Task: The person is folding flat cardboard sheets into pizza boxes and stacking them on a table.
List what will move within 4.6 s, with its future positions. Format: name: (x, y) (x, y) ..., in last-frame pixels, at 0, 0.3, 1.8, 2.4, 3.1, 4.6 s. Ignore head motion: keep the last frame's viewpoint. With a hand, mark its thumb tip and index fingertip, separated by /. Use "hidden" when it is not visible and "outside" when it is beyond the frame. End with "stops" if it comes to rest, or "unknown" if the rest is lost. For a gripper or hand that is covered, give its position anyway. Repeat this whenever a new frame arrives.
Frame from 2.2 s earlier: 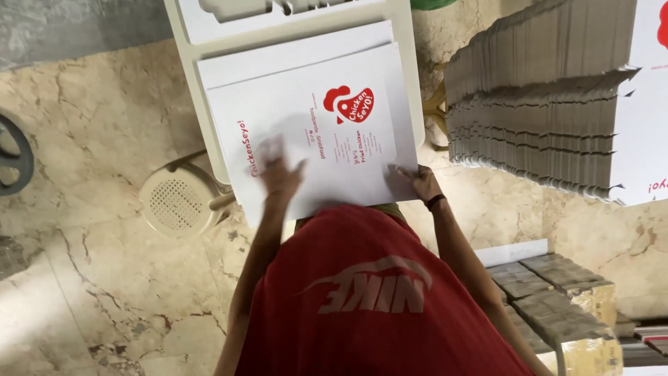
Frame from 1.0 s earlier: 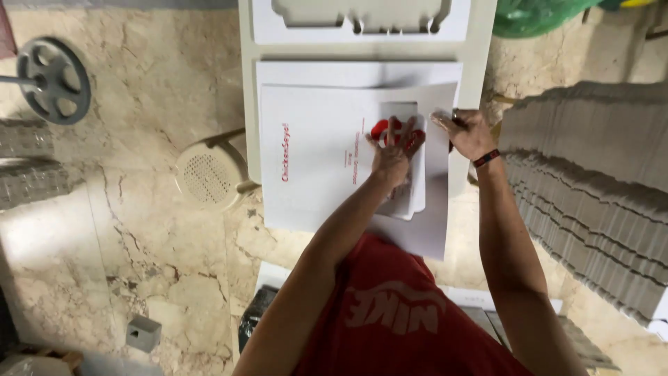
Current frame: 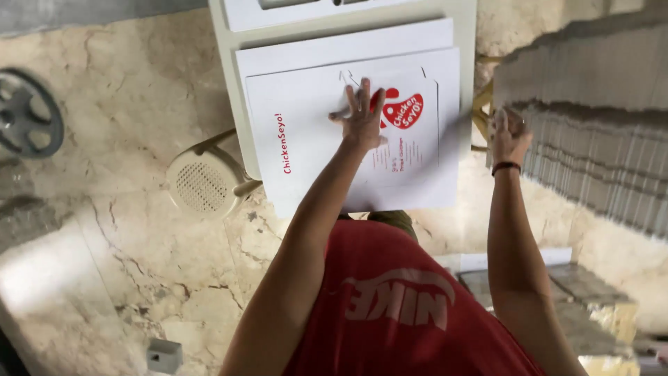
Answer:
printed die-cut box blanks: (353, 136) (349, 138) (357, 142) (354, 136) (353, 136) (332, 135)
white cardboard offcut border: (353, 136) (349, 138) (364, 151) (354, 136) (357, 142) (334, 130)
left hand: (386, 140)/(384, 90) (362, 148)/(392, 116) (355, 183)/(396, 155) (341, 182)/(378, 166) (336, 172)/(374, 161) (309, 225)/(315, 216)
right hand: (497, 106)/(503, 107) (452, 200)/(443, 220) (387, 217)/(387, 209) (363, 203)/(360, 195) (365, 206)/(359, 204) (423, 177)/(460, 163)

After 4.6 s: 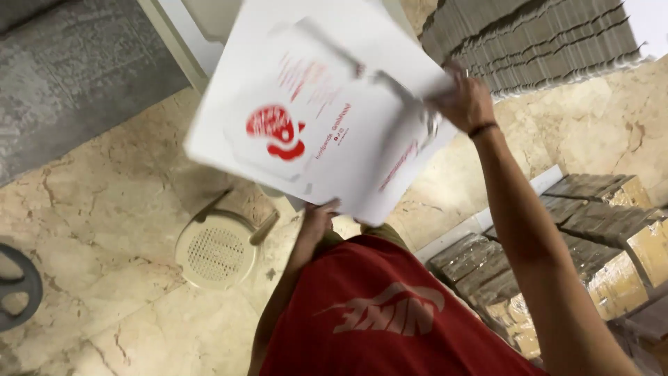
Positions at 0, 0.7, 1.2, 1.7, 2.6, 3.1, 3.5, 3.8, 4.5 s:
printed die-cut box blanks: (329, 115) (335, 152) (334, 134) (333, 133) (343, 121) (336, 118) (336, 116) (344, 110) (345, 120)
white cardboard offcut border: (329, 110) (334, 144) (332, 127) (330, 129) (340, 117) (332, 113) (334, 113) (341, 107) (340, 115)
left hand: (342, 211)/(343, 202) (273, 222)/(253, 223) (291, 202)/(263, 188) (407, 132)/(400, 99) (420, 137)/(403, 106) (414, 126)/(400, 90) (415, 128)/(401, 89) (417, 128)/(401, 90) (407, 133)/(410, 94)
right hand: (421, 107)/(444, 82) (415, 150)/(419, 144) (421, 106)/(420, 97) (408, 95)/(415, 99) (421, 122)/(428, 125) (425, 111)/(435, 124) (426, 128)/(425, 136) (425, 122)/(432, 140) (424, 139)/(432, 147)

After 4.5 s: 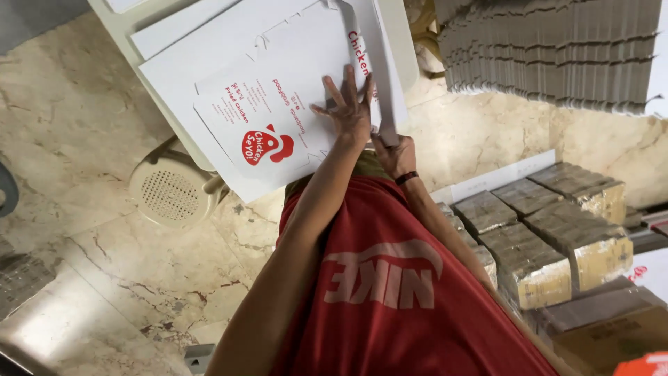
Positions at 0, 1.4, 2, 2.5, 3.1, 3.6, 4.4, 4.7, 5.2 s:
printed die-cut box blanks: (287, 96) (277, 86) (281, 87) (288, 87) (285, 100) (289, 93) stops
white cardboard offcut border: (282, 90) (265, 83) (271, 81) (281, 70) (278, 84) (271, 75) outside outside outside
left hand: (359, 124)/(371, 76) (307, 128)/(336, 86) (220, 139)/(188, 126) (228, 156)/(203, 159) (227, 168)/(194, 163) (212, 173)/(172, 168) outside outside outside
right hand: (375, 136)/(383, 145) (340, 136)/(338, 161) (369, 127)/(373, 137) (359, 60)/(388, 49) (366, 63)/(382, 39) (367, 43)/(382, 5) outside outside outside

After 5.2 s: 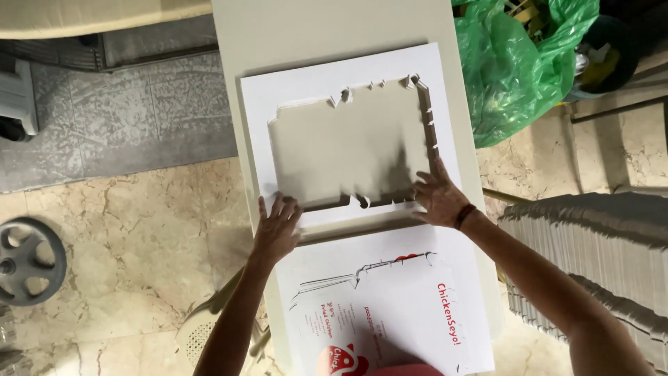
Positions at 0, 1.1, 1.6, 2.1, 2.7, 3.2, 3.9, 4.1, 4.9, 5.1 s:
printed die-cut box blanks: (376, 322) (391, 318) (377, 347) (423, 346) outside outside outside stops
white printed cardboard sheets: (365, 249) (365, 249) (365, 249) (365, 249) (365, 249) (365, 249) (365, 249) (365, 249) (372, 278) (371, 278)
right hand: (411, 208)/(417, 197) (437, 341)/(454, 314) (437, 366)/(443, 357) outside/(505, 360) outside outside outside outside outside outside

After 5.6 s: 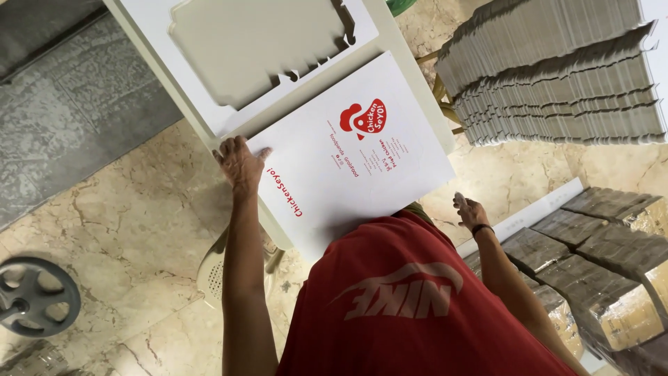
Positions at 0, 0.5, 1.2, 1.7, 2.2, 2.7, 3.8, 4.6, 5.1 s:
left hand: (269, 149)/(245, 145) (294, 128)/(284, 119) (334, 99)/(339, 86) (302, 119)/(294, 111) (259, 149)/(255, 147) (261, 146)/(251, 140) (257, 146)/(248, 146) (276, 132)/(278, 119) (275, 147)/(272, 132)
right hand: (455, 192)/(455, 201) (460, 170)/(461, 175) (452, 165)/(456, 158) (455, 175)/(459, 170) (453, 191)/(458, 187) (438, 210)/(441, 210) (440, 214)/(442, 213) (430, 148)/(439, 139) (426, 175)/(426, 178)

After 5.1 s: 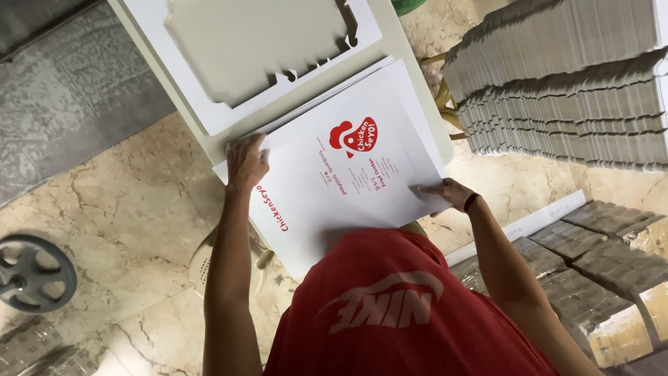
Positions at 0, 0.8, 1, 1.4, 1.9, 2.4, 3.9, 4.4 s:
left hand: (267, 150)/(266, 134) (303, 248)/(281, 241) (319, 231)/(289, 219) (404, 156)/(369, 124) (402, 160)/(392, 115) (404, 158)/(392, 114) (375, 198)/(378, 166) (356, 204)/(381, 171)
right hand: (419, 189)/(420, 190) (430, 185)/(430, 184) (435, 182)/(433, 177) (431, 183)/(439, 189) (399, 95)/(402, 100) (392, 91)/(399, 96) (400, 211)/(395, 197) (412, 201)/(407, 199)

